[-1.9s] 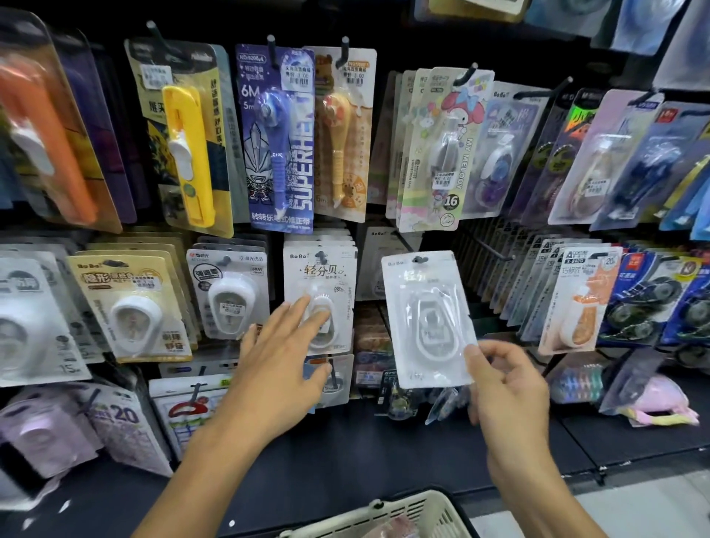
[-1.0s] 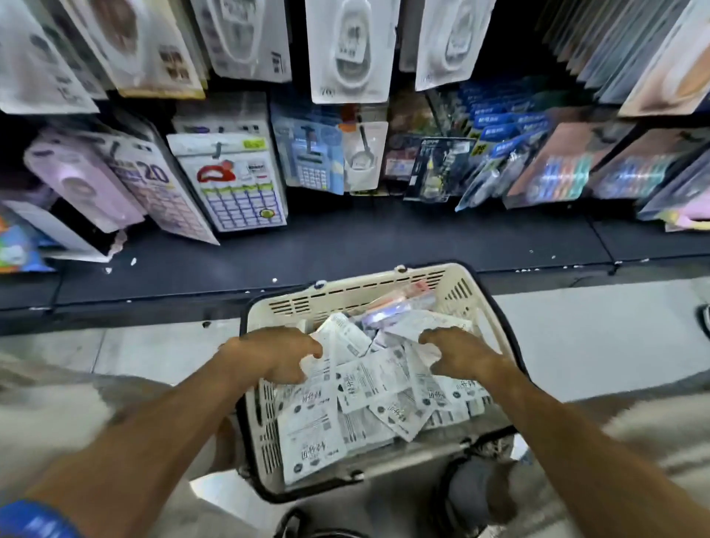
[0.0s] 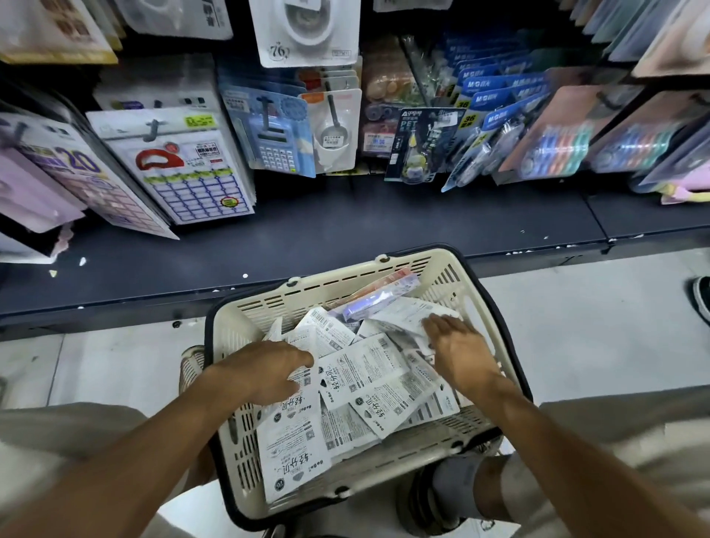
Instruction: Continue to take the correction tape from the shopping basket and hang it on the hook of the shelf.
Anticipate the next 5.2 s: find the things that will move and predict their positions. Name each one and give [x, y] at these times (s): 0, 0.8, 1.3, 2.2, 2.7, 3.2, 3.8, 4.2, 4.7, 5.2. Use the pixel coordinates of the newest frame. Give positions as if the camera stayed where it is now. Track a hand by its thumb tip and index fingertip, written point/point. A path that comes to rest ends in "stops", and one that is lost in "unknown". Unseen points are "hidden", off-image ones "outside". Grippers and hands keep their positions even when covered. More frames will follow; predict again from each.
white correction tape pack: hidden hidden [358, 272] outside outside outside outside outside outside outside
white correction tape pack: hidden [370, 336] [300, 214] outside outside outside outside outside outside hidden
white correction tape pack: hidden hidden hidden [348, 191] [361, 149] [361, 145] [318, 163] [332, 163] [335, 162] [339, 198]
left hand: [297, 383]/[315, 359] [389, 360]/[399, 330] [319, 226]/[335, 220] [334, 21]/outside outside outside outside outside outside outside
right hand: [440, 351]/[424, 320] [391, 295]/[395, 294] [355, 301]/[357, 223] outside outside outside outside outside outside outside

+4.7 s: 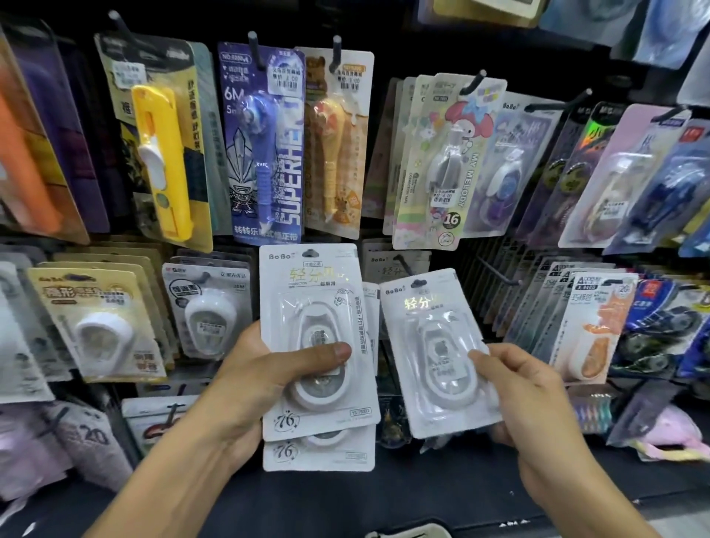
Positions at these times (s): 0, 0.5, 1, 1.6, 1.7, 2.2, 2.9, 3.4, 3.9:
white correction tape pack: [439, 353] [355, 379] [430, 334] [410, 327] [410, 327] [410, 327] hidden hidden hidden
white correction tape pack: [321, 424] [322, 465] [336, 375] [324, 345] [340, 340] [433, 351] [388, 287] [385, 275] [385, 275]
left hand: [346, 365]/[344, 327] [377, 422]/[369, 350] [346, 374]/[335, 315] [326, 338]/[317, 288] [350, 339]/[338, 292] [338, 357]/[333, 296] [331, 373]/[335, 307] [310, 408]/[321, 351] outside
right hand: [460, 358]/[459, 359] [396, 375]/[406, 391] [443, 354]/[441, 362] [431, 371]/[458, 332] [398, 387]/[427, 333] [447, 373]/[459, 331] [395, 293]/[413, 283] [402, 366]/[409, 352] outside

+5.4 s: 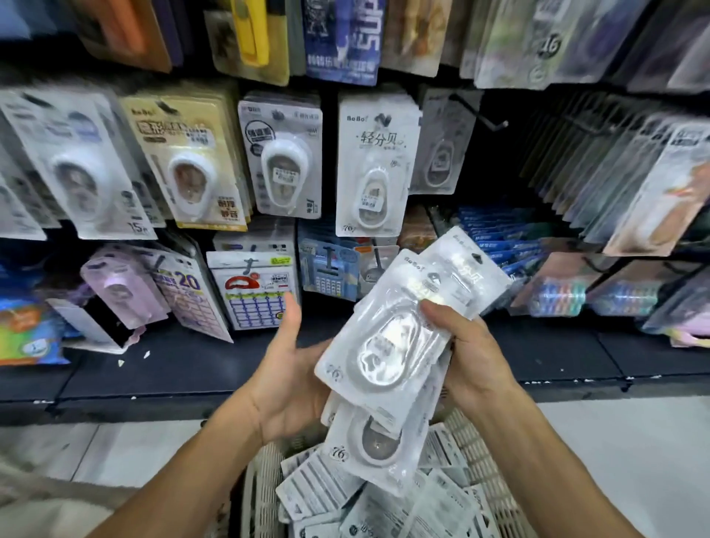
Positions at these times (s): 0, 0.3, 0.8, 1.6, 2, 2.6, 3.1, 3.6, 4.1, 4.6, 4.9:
white correction tape pack: [460, 283] [481, 268] [530, 206] [476, 184] [512, 199] [511, 186] [452, 142] hidden hidden hidden hidden
white correction tape pack: [388, 338] [406, 334] [395, 142] [413, 97] [422, 76] [429, 71] [520, 155] [502, 76] stops
white correction tape pack: [379, 433] [388, 432] [332, 273] [439, 287] [398, 210] [406, 204] [376, 179] [409, 186] [464, 212] [491, 229] [492, 230]
left hand: [326, 302]/[388, 334] [415, 403]/[408, 359] [383, 233]/[368, 177] [457, 282]/[437, 217] [414, 197]/[391, 156] [427, 184]/[401, 145] [399, 171]/[381, 135] [426, 171]/[425, 151] [394, 205]/[388, 154] [398, 210]/[387, 157] [398, 213]/[388, 161]
right hand: [414, 312]/[412, 292] [451, 269]/[430, 269] [542, 162]/[519, 178] [499, 172]/[503, 163] [525, 187]/[528, 172] [522, 177]/[517, 161] [525, 188]/[532, 179] [472, 227]/[491, 188] [515, 219]/[510, 201] [546, 223]/[535, 209] [549, 221]/[536, 208]

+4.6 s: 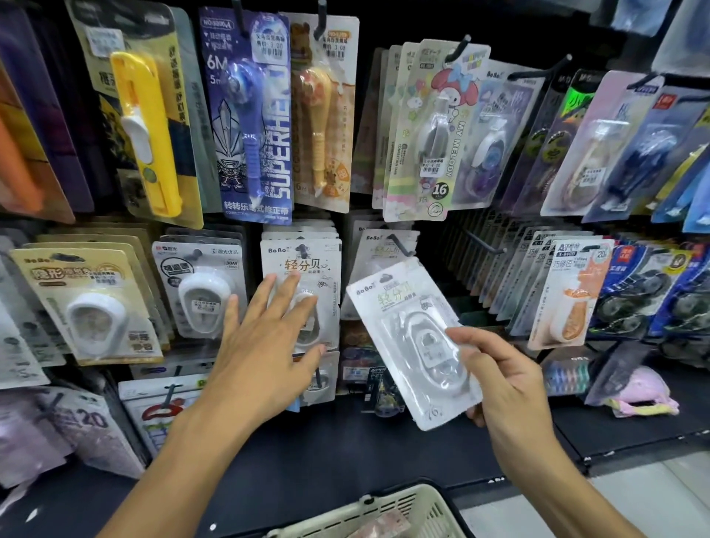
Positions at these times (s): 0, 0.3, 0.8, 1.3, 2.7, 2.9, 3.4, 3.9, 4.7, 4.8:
white correction tape pack: [418, 343] [418, 346] [419, 309] [389, 268] hidden [382, 251] stops
left hand: [324, 334]/[311, 280] [324, 338]/[312, 284] [328, 340]/[316, 285] [329, 344]/[323, 292] outside outside outside outside outside outside
right hand: [462, 344]/[449, 334] [462, 345]/[449, 335] [454, 324]/[444, 308] [392, 308]/[403, 269] outside outside outside outside [386, 535]/[373, 532] outside/[358, 530]

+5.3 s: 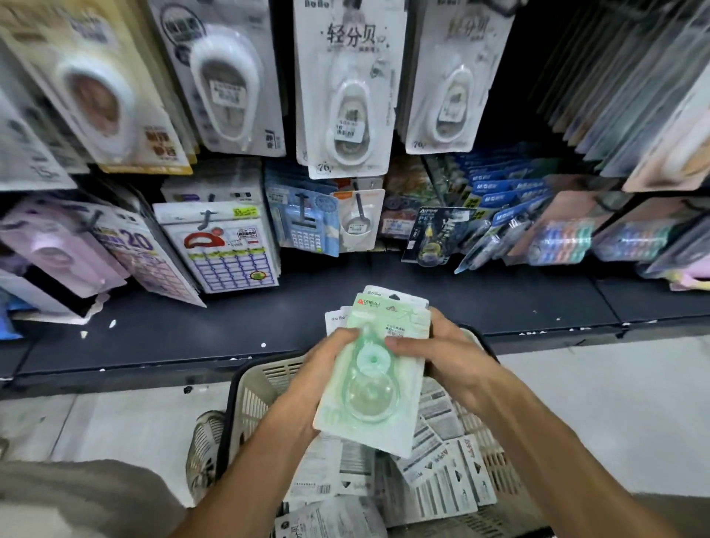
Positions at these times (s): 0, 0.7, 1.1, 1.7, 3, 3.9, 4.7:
white correction tape pack: [397, 302] [567, 67] outside [552, 17] [590, 43] hidden hidden
white correction tape pack: [337, 324] [548, 171] [598, 78] [544, 86] outside outside outside
white correction tape pack: hidden hidden hidden hidden [344, 50] [369, 69] [413, 79]
green correction tape pack: [373, 373] [551, 257] [657, 112] hidden hidden hidden hidden
left hand: [371, 337]/[381, 338] [520, 102]/[473, 91] [494, 77]/[459, 52] [444, 53]/[452, 38] [321, 24]/outside [365, 32]/outside [417, 58]/[406, 25]
right hand: [384, 342]/[390, 313] [574, 204]/[571, 167] [705, 53]/outside [520, 84]/[546, 41] [554, 103]/[577, 49] [546, 101]/[546, 75] [474, 115]/[514, 44]

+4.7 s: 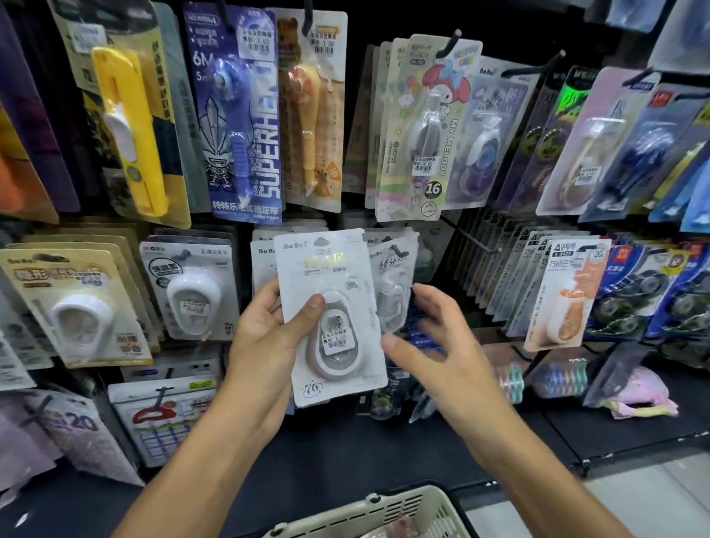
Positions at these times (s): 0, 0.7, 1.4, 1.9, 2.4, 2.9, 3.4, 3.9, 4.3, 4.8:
white correction tape pack: [331, 317] [422, 325] [386, 318] [386, 318] [386, 318] hidden hidden hidden hidden hidden
pink correction tape pack: [394, 529] [394, 529] [394, 529] [394, 529] [394, 529] outside outside outside outside outside
left hand: [332, 306]/[326, 276] [325, 337]/[321, 285] [265, 522]/[281, 491] outside outside outside outside outside/[303, 535] outside/[294, 536] outside
right hand: [373, 346]/[398, 290] [421, 327]/[419, 291] [375, 497]/[369, 481] outside/[399, 519] outside outside outside outside outside outside

